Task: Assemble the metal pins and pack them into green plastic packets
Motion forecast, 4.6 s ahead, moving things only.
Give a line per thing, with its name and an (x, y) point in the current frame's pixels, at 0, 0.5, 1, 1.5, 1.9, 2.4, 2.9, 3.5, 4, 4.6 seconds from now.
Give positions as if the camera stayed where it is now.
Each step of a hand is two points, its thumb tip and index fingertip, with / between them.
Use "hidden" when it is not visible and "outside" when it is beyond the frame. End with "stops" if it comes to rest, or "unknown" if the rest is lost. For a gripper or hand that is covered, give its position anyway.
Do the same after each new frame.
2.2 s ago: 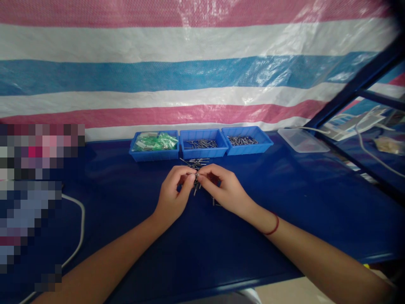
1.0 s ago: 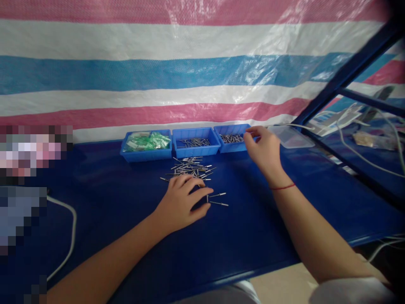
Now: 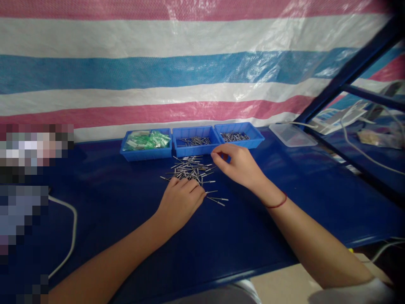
thin metal pin: (211, 193) (191, 174) (194, 174) (190, 177) (192, 178) hidden hidden hidden hidden hidden
thin metal pin: (217, 202) (217, 202) (217, 202) (217, 202) (217, 202) (217, 202) (213, 204) (193, 171) (188, 171) (188, 173)
left hand: (205, 194)/(202, 196) (191, 177)/(191, 181) (193, 181)/(193, 178) (192, 180)/(190, 181) (194, 182)/(189, 171) (212, 208)/(219, 201) (209, 197)/(207, 198) (192, 174)/(193, 173) (189, 176)/(188, 175) (187, 175)/(188, 174)
right hand: (216, 155)/(212, 160) (200, 170)/(197, 169) (198, 174)/(195, 175) (199, 176)/(196, 177) (198, 180)/(198, 186) (238, 134)/(233, 135) (219, 147)/(215, 150) (198, 174)/(191, 172) (195, 177)/(189, 180) (195, 178)/(194, 181)

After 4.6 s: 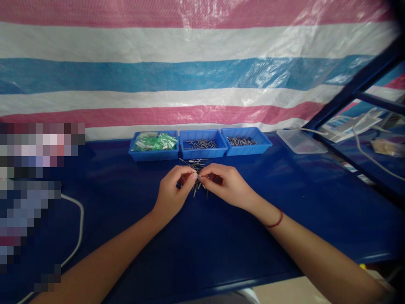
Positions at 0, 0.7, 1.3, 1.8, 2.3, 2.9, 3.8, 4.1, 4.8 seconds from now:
thin metal pin: (198, 176) (212, 164) (252, 137) hidden hidden hidden hidden hidden hidden
left hand: (194, 177)/(194, 176) (194, 175)/(195, 168) (199, 185)/(201, 184) (196, 190)/(194, 188) (194, 187)/(193, 188) (190, 175)/(194, 176) (195, 181)/(197, 180) (191, 178)/(190, 170) (200, 194)/(195, 171)
right hand: (202, 180)/(200, 183) (213, 165)/(213, 169) (252, 138)/(249, 139) (219, 162)/(215, 165) (214, 168)/(212, 175) (200, 177)/(199, 176) (203, 178)/(201, 179) (203, 175)/(201, 178) (216, 185)/(219, 178)

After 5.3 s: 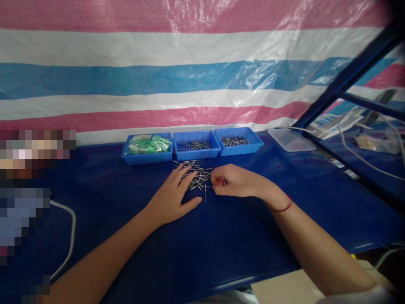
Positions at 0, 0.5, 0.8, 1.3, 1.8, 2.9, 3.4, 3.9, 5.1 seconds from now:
thin metal pin: (210, 187) (195, 183) (193, 182) (191, 182) (208, 164) hidden hidden hidden hidden
thin metal pin: hidden hidden hidden hidden hidden hidden hidden (197, 180) (185, 182)
left hand: (199, 199)/(199, 174) (192, 187)/(193, 185) (190, 184)/(193, 184) (189, 183)/(191, 183) (186, 183)/(186, 171) (190, 197)/(196, 195) (186, 199)/(181, 174) (189, 205)/(184, 178) (183, 182)/(184, 184)
right hand: (217, 189)/(217, 190) (198, 188)/(200, 191) (195, 189)/(195, 191) (194, 187)/(195, 187) (209, 164)/(209, 172) (202, 180)/(199, 177) (196, 186)/(195, 177) (198, 181)/(196, 180) (187, 188)/(185, 189)

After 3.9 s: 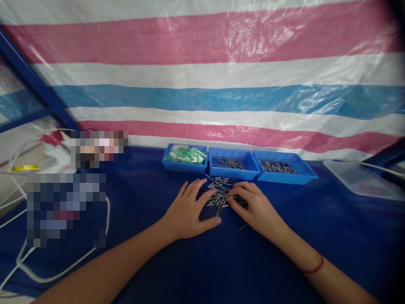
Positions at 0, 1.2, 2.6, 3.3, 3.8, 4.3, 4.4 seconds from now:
thin metal pin: (230, 198) (219, 197) (224, 202) (223, 197) hidden hidden hidden
left hand: (219, 222)/(216, 192) (218, 196)/(218, 198) (221, 203)/(224, 201) (218, 198)/(222, 196) (214, 194)/(224, 184) (189, 206)/(190, 196) (186, 209)/(184, 197)
right hand: (230, 199)/(228, 198) (220, 204)/(218, 204) (224, 205)/(219, 208) (226, 201)/(225, 203) (259, 173)/(254, 177) (258, 221)/(259, 219) (260, 240)/(258, 232)

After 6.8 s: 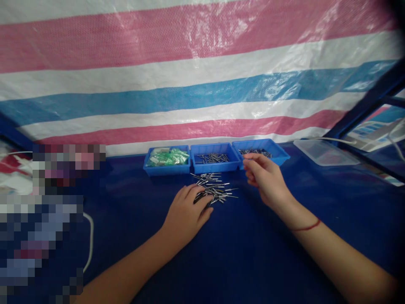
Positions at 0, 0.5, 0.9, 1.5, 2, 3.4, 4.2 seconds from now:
thin metal pin: hidden hidden (210, 196) (206, 197) (210, 197) (258, 152) hidden
left hand: (210, 208)/(214, 199) (207, 203)/(208, 203) (207, 202)/(208, 201) (203, 195)/(205, 195) (206, 197)/(207, 198) (209, 210)/(211, 199) (207, 200)/(210, 199)
right hand: (243, 160)/(244, 158) (220, 192)/(214, 192) (217, 198)/(212, 202) (207, 203)/(205, 207) (209, 202)/(208, 206) (260, 153)/(259, 148) (212, 199)/(207, 197)

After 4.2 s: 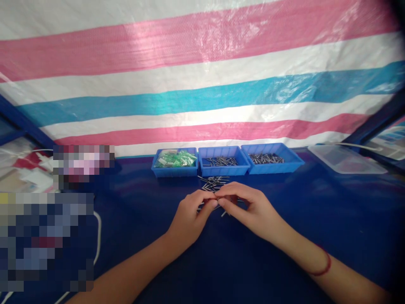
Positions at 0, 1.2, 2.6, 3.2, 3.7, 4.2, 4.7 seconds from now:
left hand: (215, 203)/(217, 202) (211, 197)/(212, 197) (222, 213)/(220, 194) (217, 210)/(221, 199) (213, 200)/(215, 201) (213, 200)/(214, 201) (213, 198)/(214, 198)
right hand: (221, 201)/(215, 199) (217, 200)/(215, 203) (229, 207)/(227, 202) (227, 198)/(223, 201) (224, 197)/(220, 198) (220, 202)/(217, 205) (220, 201)/(216, 205)

